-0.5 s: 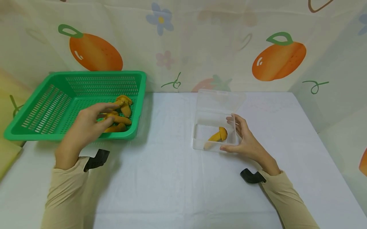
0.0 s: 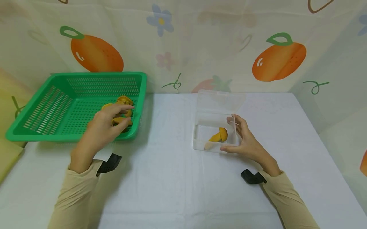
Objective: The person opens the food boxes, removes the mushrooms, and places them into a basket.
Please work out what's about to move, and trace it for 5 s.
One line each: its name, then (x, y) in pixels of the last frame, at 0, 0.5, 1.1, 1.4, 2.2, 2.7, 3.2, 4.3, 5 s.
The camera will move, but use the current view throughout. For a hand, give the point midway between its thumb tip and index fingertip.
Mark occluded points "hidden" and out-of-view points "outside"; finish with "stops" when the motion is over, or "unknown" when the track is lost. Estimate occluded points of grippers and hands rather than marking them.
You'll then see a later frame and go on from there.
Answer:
left hand: (130, 114) (142, 118) (156, 124) (165, 126) (192, 125) (208, 127) (218, 131) (219, 135) (221, 132)

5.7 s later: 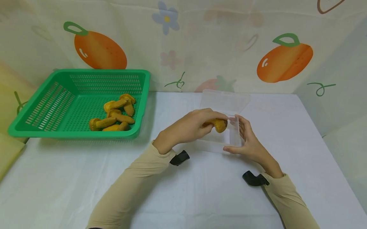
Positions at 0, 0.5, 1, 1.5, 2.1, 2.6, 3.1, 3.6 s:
yellow-brown mushroom: (216, 123) (198, 122) (179, 121) (161, 114) (128, 100) (121, 104) (122, 109) (127, 111)
left hand: (215, 122) (198, 121) (179, 121) (161, 111) (128, 97) (120, 102) (121, 108) (120, 105)

